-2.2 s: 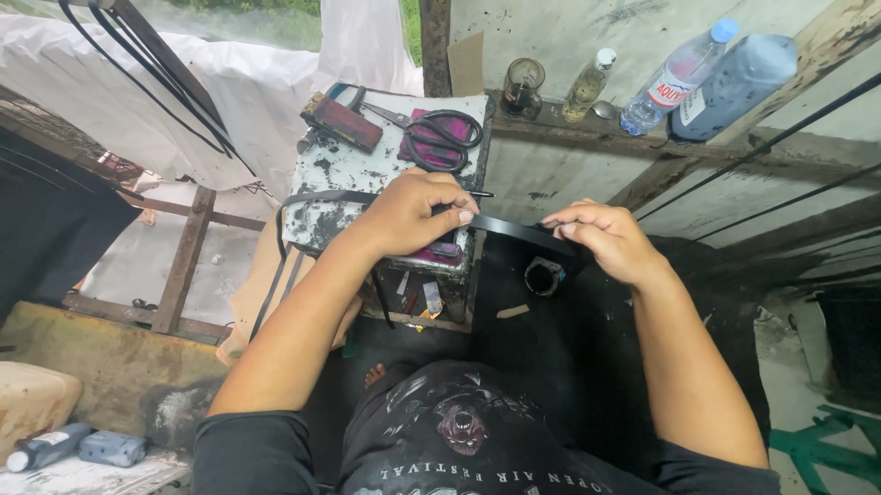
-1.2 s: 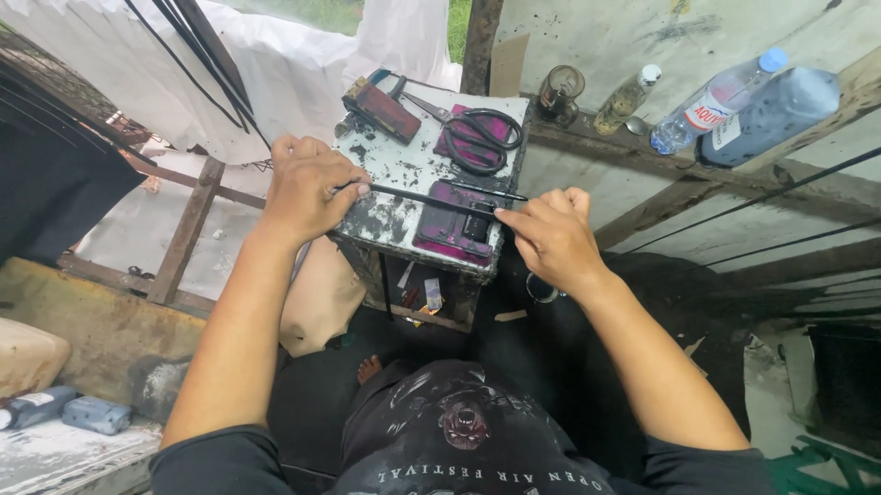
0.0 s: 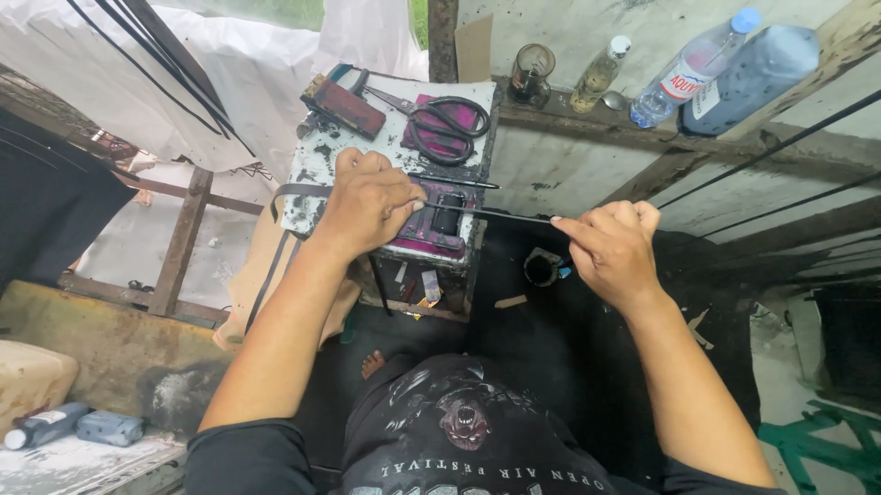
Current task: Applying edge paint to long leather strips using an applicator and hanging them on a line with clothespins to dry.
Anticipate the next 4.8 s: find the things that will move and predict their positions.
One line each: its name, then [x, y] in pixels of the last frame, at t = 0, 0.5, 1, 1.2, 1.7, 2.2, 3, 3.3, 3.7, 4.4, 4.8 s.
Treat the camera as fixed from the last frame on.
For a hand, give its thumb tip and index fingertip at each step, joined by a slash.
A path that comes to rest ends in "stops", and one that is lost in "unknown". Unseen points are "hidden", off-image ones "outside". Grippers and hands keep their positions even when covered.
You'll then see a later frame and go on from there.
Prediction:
long black leather strip: [489, 212] [525, 217] [542, 225] [534, 224] [423, 202] [383, 202] [431, 208] [450, 212] [486, 220] [522, 224] [534, 228]
left hand: [421, 201]/[422, 198] [453, 207]/[454, 202] [501, 206]/[501, 205] [500, 209]/[504, 208] [344, 198]/[348, 191] [312, 197]/[315, 191] [364, 200]/[364, 193] [384, 201]/[384, 199] [414, 203]/[414, 207] [452, 208]/[455, 207] [490, 204]/[492, 204]
right hand: [573, 228]/[560, 227] [604, 234]/[596, 228] [599, 230]/[576, 230] [568, 231]/[553, 219] [511, 214]/[495, 211] [475, 212]/[459, 210] [522, 220]/[504, 219] [541, 223]/[523, 223] [573, 232]/[554, 231] [602, 242]/[592, 236] [587, 242]/[565, 245]

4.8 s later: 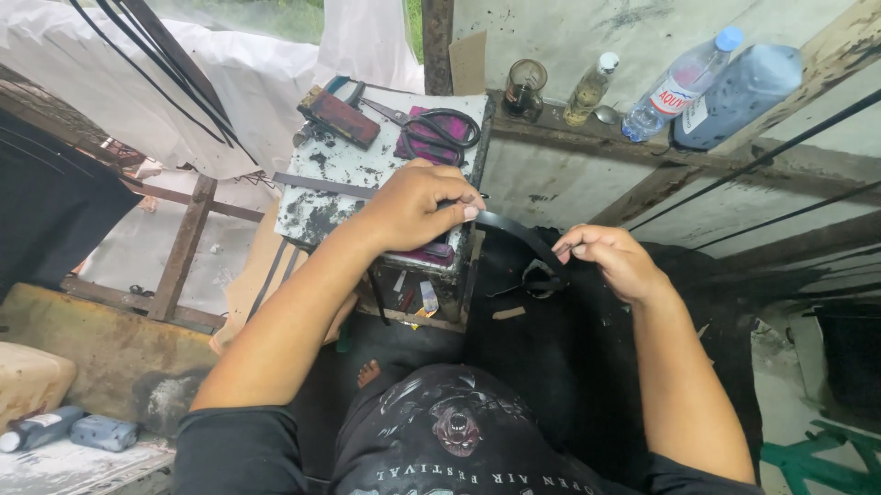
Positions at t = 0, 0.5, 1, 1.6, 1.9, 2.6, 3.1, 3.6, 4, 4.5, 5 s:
long black leather strip: [523, 235] [516, 235] [416, 208] [385, 202] [399, 207] [461, 215] [502, 221] [516, 237] [520, 225] [459, 210] [390, 204]
left hand: [478, 211]/[481, 211] [492, 221]/[497, 221] [342, 198]/[344, 190] [323, 197]/[321, 190] [338, 200]/[337, 196] [398, 201]/[397, 203] [438, 209]/[435, 211] [453, 213]/[454, 211] [472, 205]/[473, 200] [365, 200]/[377, 187] [294, 199]/[300, 191]
right hand: [577, 251]/[556, 253] [542, 247]/[538, 242] [499, 225]/[492, 222] [466, 215]/[451, 210] [480, 218]/[463, 214] [543, 229]/[525, 225] [584, 238]/[568, 232] [585, 255]/[574, 253] [574, 241]/[557, 237] [548, 219]/[534, 211] [503, 219]/[486, 215]

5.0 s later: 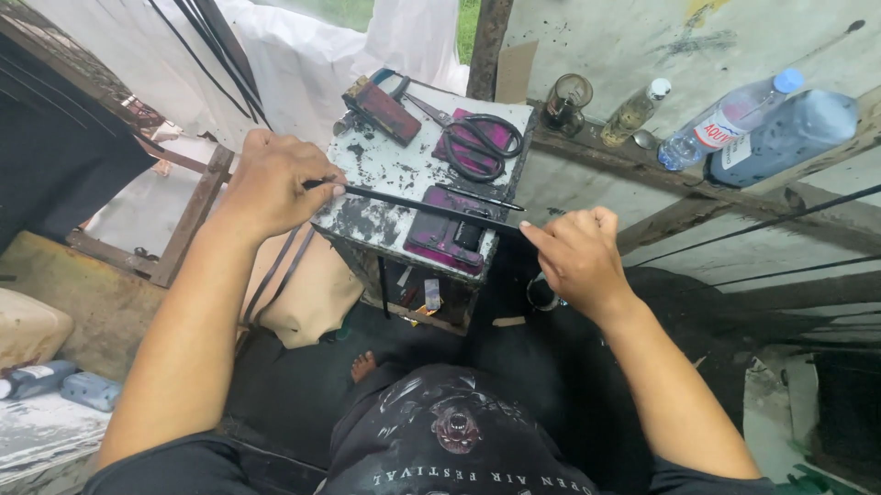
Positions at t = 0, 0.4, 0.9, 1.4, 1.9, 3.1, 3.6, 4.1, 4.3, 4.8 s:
long black leather strip: [429, 208] [435, 211] [475, 224] [535, 243] [580, 261] [561, 250] [602, 269] [624, 273] [603, 255] [575, 238]
left hand: [333, 191]/[341, 183] [346, 191]/[349, 184] [385, 201]/[387, 200] [448, 212]/[447, 215] [493, 219]/[482, 230] [475, 206]/[450, 222] [500, 215]/[479, 237] [497, 216]/[494, 222] [482, 213]/[481, 218] [464, 210]/[463, 213]
right hand: [541, 237]/[525, 231] [537, 238]/[521, 232] [578, 253]/[562, 249] [638, 276]/[625, 272] [692, 299]/[671, 291] [676, 295]/[656, 288] [730, 316]/[704, 304] [759, 305]/[743, 305] [738, 295]/[718, 293] [700, 270]/[683, 271]

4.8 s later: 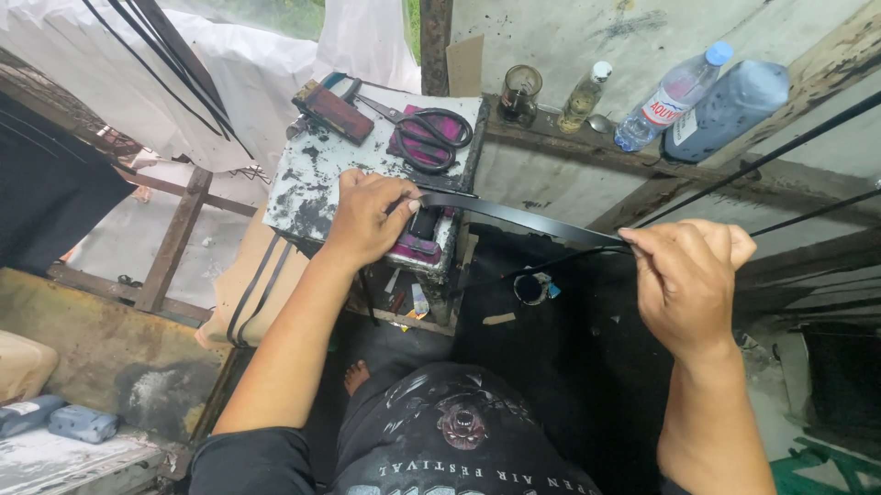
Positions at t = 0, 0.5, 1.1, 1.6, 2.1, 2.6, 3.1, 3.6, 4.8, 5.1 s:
long black leather strip: [523, 217] [554, 222] [647, 292] outside outside outside outside outside hidden hidden
left hand: [417, 200]/[418, 204] [451, 211]/[452, 211] [579, 232]/[567, 231] outside outside unknown
right hand: [641, 236]/[624, 238] [660, 264]/[647, 259] [718, 387]/[711, 372] outside outside outside unknown

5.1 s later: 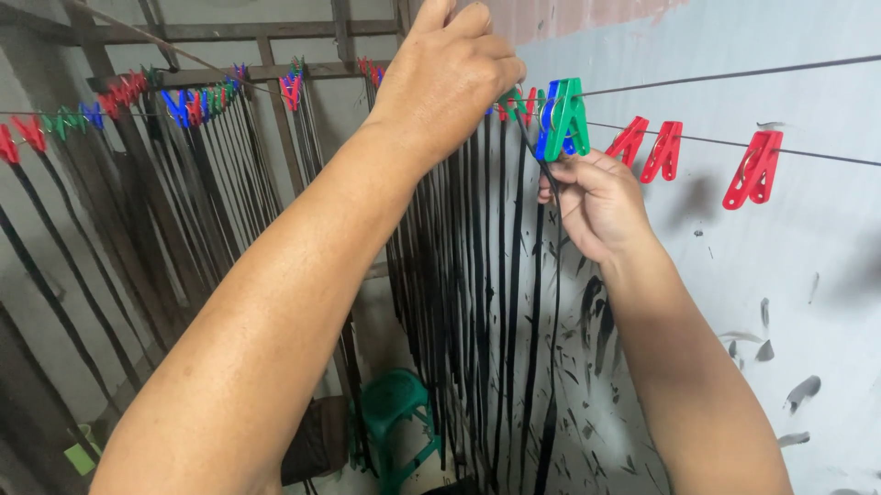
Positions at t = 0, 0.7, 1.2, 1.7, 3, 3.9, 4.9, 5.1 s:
long black leather strip: [556, 316] [524, 314] [505, 305] [500, 312] hidden hidden hidden hidden
green plastic clothespin: [512, 100] [510, 80] [498, 84] [490, 85] hidden hidden hidden hidden
left hand: [479, 68]/[485, 89] [513, 63]/[514, 64] [496, 62]/[507, 66] [487, 50]/[483, 63] outside unknown
right hand: [553, 171]/[561, 169] [533, 207]/[515, 193] [523, 260]/[499, 242] [519, 268]/[495, 249] [452, 434]/[454, 438] outside unknown

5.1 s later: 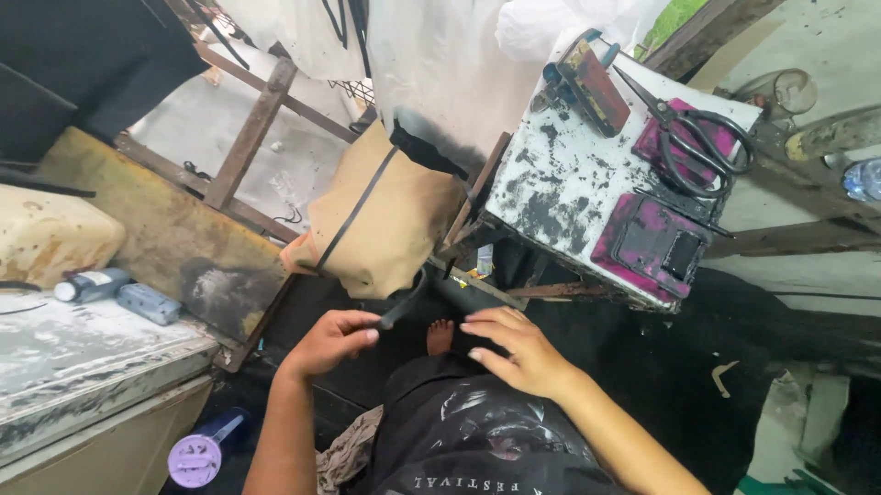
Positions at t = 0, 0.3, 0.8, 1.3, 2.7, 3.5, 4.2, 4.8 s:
long black leather strip: [402, 302] [435, 381] [633, 356] [669, 343] [761, 215] [671, 178] [606, 204] [666, 231]
left hand: [378, 334]/[388, 324] [389, 366]/[398, 359] [526, 331]/[543, 322] [566, 310]/[588, 282] [782, 233]/[795, 236] [638, 151]/[643, 157] [495, 151]/[499, 150] [559, 174]/[555, 175]
right hand: [474, 355]/[462, 328] [476, 388]/[464, 367] [675, 391]/[677, 353] [736, 375]/[740, 352] [702, 248]/[710, 238] [689, 247]/[689, 229] [697, 253]/[691, 249] [755, 278]/[745, 276]

